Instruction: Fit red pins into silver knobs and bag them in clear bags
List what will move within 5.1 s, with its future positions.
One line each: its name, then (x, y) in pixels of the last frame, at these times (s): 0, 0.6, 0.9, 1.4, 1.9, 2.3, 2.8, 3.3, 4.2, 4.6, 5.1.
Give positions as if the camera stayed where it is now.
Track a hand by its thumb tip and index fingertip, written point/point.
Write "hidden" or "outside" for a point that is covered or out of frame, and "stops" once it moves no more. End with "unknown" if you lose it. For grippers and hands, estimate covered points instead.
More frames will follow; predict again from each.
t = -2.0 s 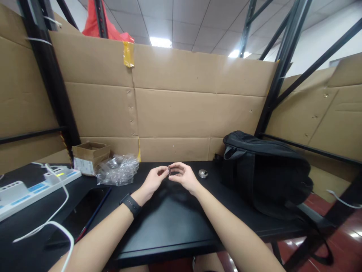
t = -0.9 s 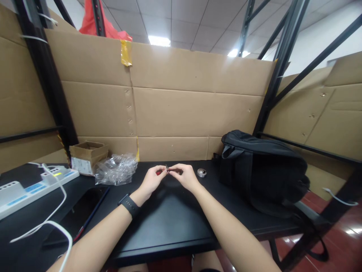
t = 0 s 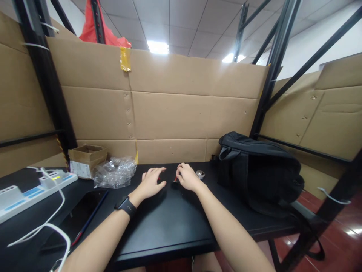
silver knob: (177, 181) (181, 167) (181, 167) (181, 167) hidden hidden hidden hidden hidden hidden hidden
red pin: (176, 177) (181, 165) stops
silver knob: (200, 174) (198, 174) (199, 174) (185, 169) (168, 171) stops
left hand: (164, 182)/(167, 171) (156, 177)/(159, 174) (154, 175)/(156, 176) (160, 172)/(162, 172) (167, 176)/(167, 175) (168, 175)/(167, 173) (168, 176)/(167, 174) (165, 175)/(166, 174) (165, 175)/(168, 175) (164, 174)/(167, 174) (167, 174)/(167, 174)
right hand: (178, 175)/(177, 176) (198, 174)/(198, 168) (198, 177)/(197, 171) (185, 175)/(184, 167) (169, 180)/(169, 166) (168, 181)/(169, 167) (168, 183)/(168, 168) stops

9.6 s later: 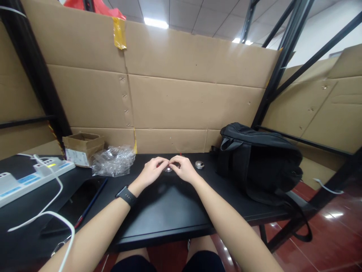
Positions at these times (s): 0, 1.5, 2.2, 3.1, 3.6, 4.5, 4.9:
silver knob: hidden (181, 157) (181, 157) (181, 158) (179, 158) (172, 152) (172, 154)
silver knob: (169, 168) (189, 158) (189, 159) (192, 157) (192, 155) (175, 151) (174, 153)
red pin: (169, 165) (189, 155) hidden hidden hidden (177, 152) (175, 154)
left hand: (167, 163)/(169, 164) (150, 165)/(154, 164) (125, 162)/(132, 156) (180, 156)/(182, 156) (181, 155)/(180, 157) (173, 152)/(173, 154) (172, 154)/(172, 155)
right hand: (170, 165)/(168, 167) (191, 155)/(190, 155) (191, 160)/(189, 159) (196, 157)/(193, 157) (195, 154)/(192, 153) (179, 151)/(175, 151) (176, 157)/(173, 150)

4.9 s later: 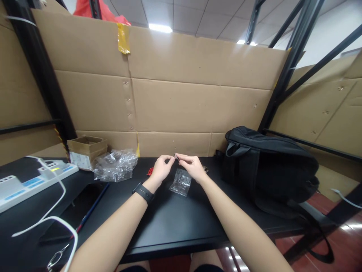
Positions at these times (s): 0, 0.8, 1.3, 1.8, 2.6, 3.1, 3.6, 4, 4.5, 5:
silver knob: (175, 158) (184, 165) (190, 173) hidden hidden hidden hidden hidden hidden hidden
silver knob: (176, 158) (186, 166) (192, 173) hidden hidden hidden hidden hidden hidden hidden
red pin: (178, 159) (189, 165) hidden hidden hidden hidden hidden hidden hidden hidden
small clear plastic bag: (181, 182) (184, 184) (183, 179) (183, 180) (181, 179) (179, 178) (179, 174) (178, 174) stops
left hand: (174, 158)/(174, 159) (181, 178)/(180, 178) (176, 185)/(182, 179) (176, 183)/(184, 178) (179, 184)/(183, 177) (178, 183)/(183, 174) (179, 183)/(184, 172) (179, 184)/(180, 168) (176, 185)/(180, 167) (167, 176)/(171, 170)
right hand: (178, 161)/(176, 155) (187, 172)/(181, 162) (194, 179)/(186, 174) (189, 180)/(184, 173) (187, 182)/(181, 174) (183, 183)/(181, 171) (181, 179)/(182, 169) (179, 177)/(179, 167) (174, 174)/(177, 164) (185, 169)/(180, 166)

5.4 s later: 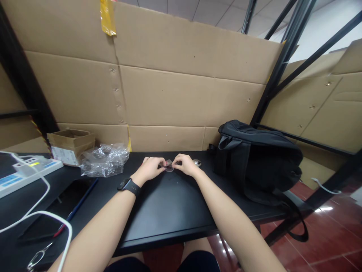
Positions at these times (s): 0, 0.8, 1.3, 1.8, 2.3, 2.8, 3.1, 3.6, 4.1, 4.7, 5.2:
small clear plastic bag: (169, 165) (171, 165) (172, 167) (173, 164) (173, 163) (167, 159) (145, 153) stops
silver knob: hidden hidden hidden hidden hidden hidden (194, 162) (194, 162) (196, 162) (193, 157) (167, 157)
left hand: (165, 168)/(166, 167) (164, 167)/(167, 159) (169, 173)/(170, 169) (169, 167)/(169, 159) (155, 157)/(158, 152) (139, 163)/(144, 159) (136, 163)/(140, 159) (147, 170)/(151, 167) (153, 158)/(155, 158) (164, 160)/(164, 159) (165, 156)/(165, 159)
right hand: (173, 167)/(172, 166) (179, 165)/(175, 157) (177, 172)/(173, 167) (175, 169)/(174, 160) (178, 165)/(177, 159) (170, 161)/(169, 158) (149, 154)/(149, 153) (158, 150)/(158, 150) (196, 166)/(193, 158) (193, 162)/(191, 155) (169, 162)/(169, 151)

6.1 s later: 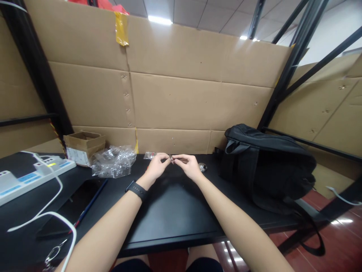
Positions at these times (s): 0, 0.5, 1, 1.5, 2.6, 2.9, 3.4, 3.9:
silver knob: (172, 159) (171, 162) (171, 166) (174, 173) (176, 177) stops
red pin: (173, 159) (172, 162) (172, 162) (174, 168) (176, 174) stops
silver knob: (202, 166) (202, 166) (202, 166) (202, 166) (201, 166) (188, 157) (174, 158) (175, 159)
red pin: hidden hidden hidden hidden (160, 167) (163, 160) (172, 159) (172, 160)
left hand: (172, 159)/(173, 163) (173, 162)/(172, 166) (171, 158)/(172, 161) (175, 171)/(175, 171) (158, 168)/(158, 168) (162, 162)/(162, 162) (174, 162)/(173, 161) (175, 162)/(172, 159)
right hand: (175, 160)/(173, 158) (175, 162)/(172, 163) (175, 166)/(175, 166) (175, 168)/(176, 169) (202, 169)/(198, 164) (190, 163)/(187, 156) (175, 166)/(174, 154) (175, 168)/(175, 154)

